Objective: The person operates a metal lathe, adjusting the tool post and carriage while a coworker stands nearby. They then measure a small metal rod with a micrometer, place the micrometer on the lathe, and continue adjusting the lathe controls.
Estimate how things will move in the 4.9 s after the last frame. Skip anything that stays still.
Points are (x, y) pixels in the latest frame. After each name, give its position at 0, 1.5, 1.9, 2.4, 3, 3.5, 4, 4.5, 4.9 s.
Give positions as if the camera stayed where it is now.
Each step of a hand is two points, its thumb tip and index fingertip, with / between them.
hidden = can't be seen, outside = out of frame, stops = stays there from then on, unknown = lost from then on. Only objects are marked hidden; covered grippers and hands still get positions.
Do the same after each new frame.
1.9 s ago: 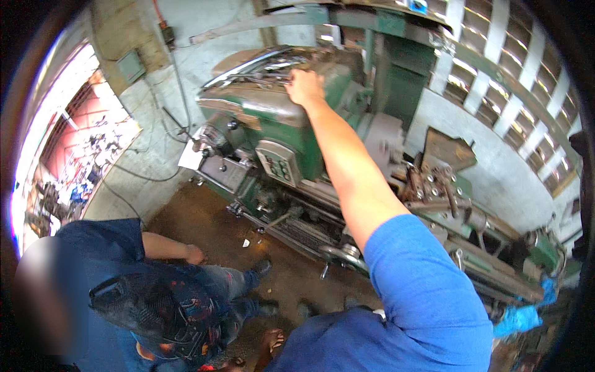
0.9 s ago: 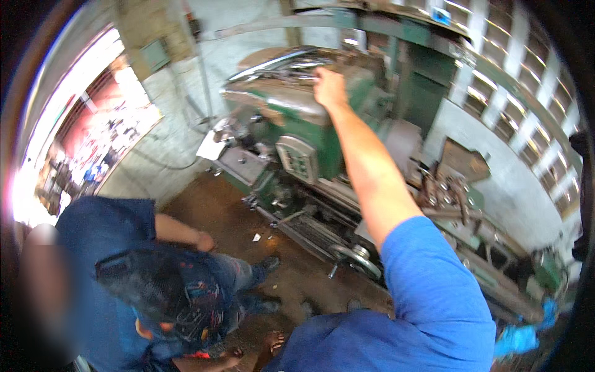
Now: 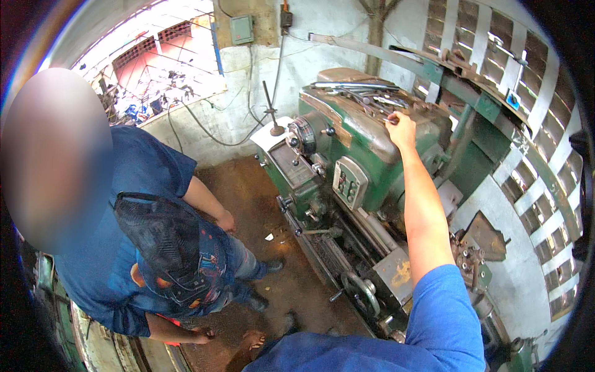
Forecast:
small dark metal bushing: (391, 121) (395, 123) (396, 122) (396, 125) (396, 127) (403, 131) (406, 133) stops
left hand: (265, 336)/(268, 340) (265, 328)/(266, 332) (277, 314)/(278, 318) (303, 302)/(300, 307) (345, 122)/(347, 120) (352, 87)/(344, 83) (348, 95)/(351, 89) (357, 94)/(363, 88) (366, 92)/(368, 89)
right hand: (388, 122)/(391, 118) (393, 125)/(395, 122) (395, 126)/(395, 124) (392, 126)/(393, 124) (392, 127)/(394, 127) (396, 131)/(400, 129) (398, 133)/(403, 132) stops

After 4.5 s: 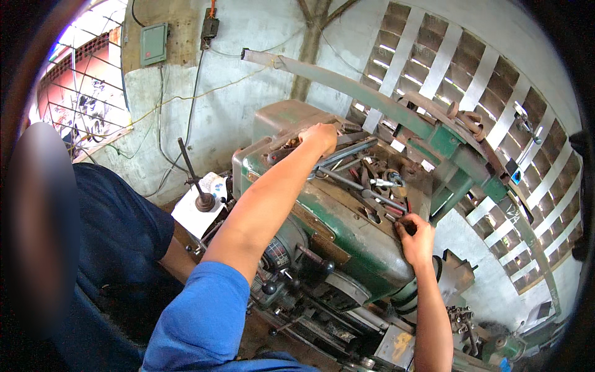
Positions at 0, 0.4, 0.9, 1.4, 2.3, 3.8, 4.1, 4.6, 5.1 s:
thin steel rod: hidden hidden hidden hidden (366, 99) (461, 326) (461, 324) (463, 320) (430, 223)
small dark metal bushing: (408, 226) (408, 226) (409, 227) (408, 227) (406, 222) hidden hidden (396, 211) (401, 208)
left hand: (321, 153)/(326, 140) (334, 148)/(335, 142) (317, 144)/(323, 138) (319, 139)/(322, 133) (359, 97)/(358, 95) (441, 336)/(428, 337) (441, 336)/(428, 333) (446, 330)/(433, 325) (421, 218)/(409, 218)
right hand: (401, 224)/(404, 221) (400, 225)/(403, 223) (398, 226)/(402, 224) (398, 226)/(402, 223) (396, 221)/(400, 218) (391, 210)/(393, 207) (392, 212)/(394, 208) (391, 211)/(392, 208) (398, 207)/(403, 203)

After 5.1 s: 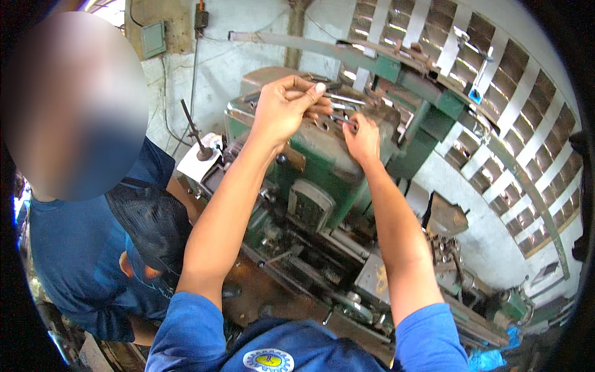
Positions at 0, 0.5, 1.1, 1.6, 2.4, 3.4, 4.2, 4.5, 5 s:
thin steel rod: (335, 97) (343, 140) (343, 141) (346, 139) (354, 134) (346, 140) (338, 146) (342, 144) (376, 123)
small dark metal bushing: (353, 125) (363, 151) (369, 151) (371, 153) (376, 147) (370, 148) (365, 154) (368, 154) (405, 135)
left hand: (319, 90)/(318, 96) (339, 130)/(335, 131) (335, 138)/(335, 131) (337, 134)/(336, 128) (343, 131)/(344, 126) (336, 140)/(336, 135) (330, 145)/(331, 138) (333, 142)/(333, 135) (357, 120)/(355, 108)
right hand: (350, 124)/(355, 121) (354, 146)/(355, 139) (358, 146)/(362, 144) (360, 149)/(363, 145) (365, 145)/(368, 140) (358, 148)/(359, 145) (349, 154)/(355, 150) (355, 151)/(361, 147) (403, 143)/(412, 133)

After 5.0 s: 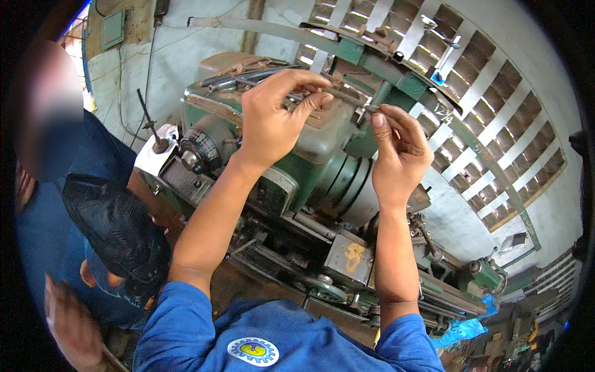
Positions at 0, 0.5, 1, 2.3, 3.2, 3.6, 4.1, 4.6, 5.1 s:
thin steel rod: (346, 98) (460, 96) (497, 128) (498, 139) (393, 87) (344, 74) (360, 81) (363, 93) (383, 94)
small dark metal bushing: (375, 110) (483, 120) (515, 152) (517, 165) hidden hidden hidden hidden hidden
left hand: (326, 95)/(325, 82) (429, 82)/(426, 69) (470, 112)/(468, 98) (479, 129)/(477, 111) (305, 147)/(301, 136) (349, 70)/(346, 68) (365, 87)/(362, 66) (370, 115)/(362, 65) (383, 120)/(373, 81)
right hand: (373, 117)/(382, 108) (484, 126)/(488, 117) (513, 159)/(518, 155) (514, 172)/(519, 168) (328, 290)/(330, 287) (318, 296)/(319, 293) (310, 301)/(311, 298) (304, 304)/(305, 301) (306, 304)/(306, 299)

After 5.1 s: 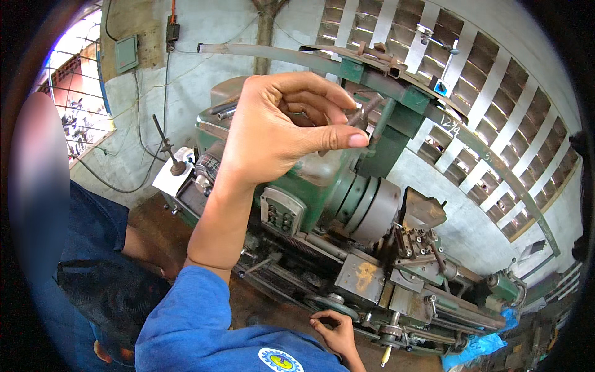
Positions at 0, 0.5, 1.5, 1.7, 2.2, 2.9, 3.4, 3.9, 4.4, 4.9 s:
thin steel rod: (358, 117) (346, 120) hidden hidden hidden hidden hidden hidden hidden hidden
left hand: (359, 144)/(348, 105) (352, 128)/(345, 115) (313, 110)/(309, 104) (308, 278)/(325, 264) (325, 308)/(325, 297) (341, 304)/(327, 300) (341, 305)/(324, 304) (333, 299)/(319, 296) (328, 294)/(315, 290) (334, 297)/(320, 294)
right hand: (312, 322)/(313, 317) (309, 321)/(310, 316) (313, 331)/(314, 326) (315, 333)/(316, 329) (353, 342)/(356, 338) (375, 347)/(396, 340) (368, 341)/(392, 337) (371, 328)/(390, 333) stops

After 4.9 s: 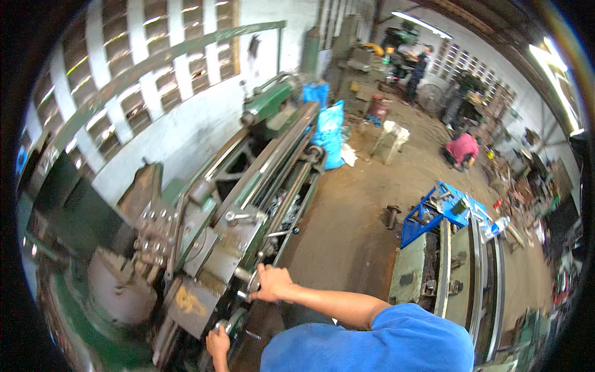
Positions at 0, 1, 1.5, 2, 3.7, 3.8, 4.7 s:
left hand: (219, 324)/(219, 333) (229, 314)/(229, 322) (218, 309)/(217, 314) (220, 316)/(220, 320) (224, 316)/(224, 321) (222, 317)/(224, 323) (228, 311)/(230, 316)
right hand: (252, 296)/(265, 268) (245, 299)/(240, 280) outside outside outside outside (217, 328)/(211, 319)

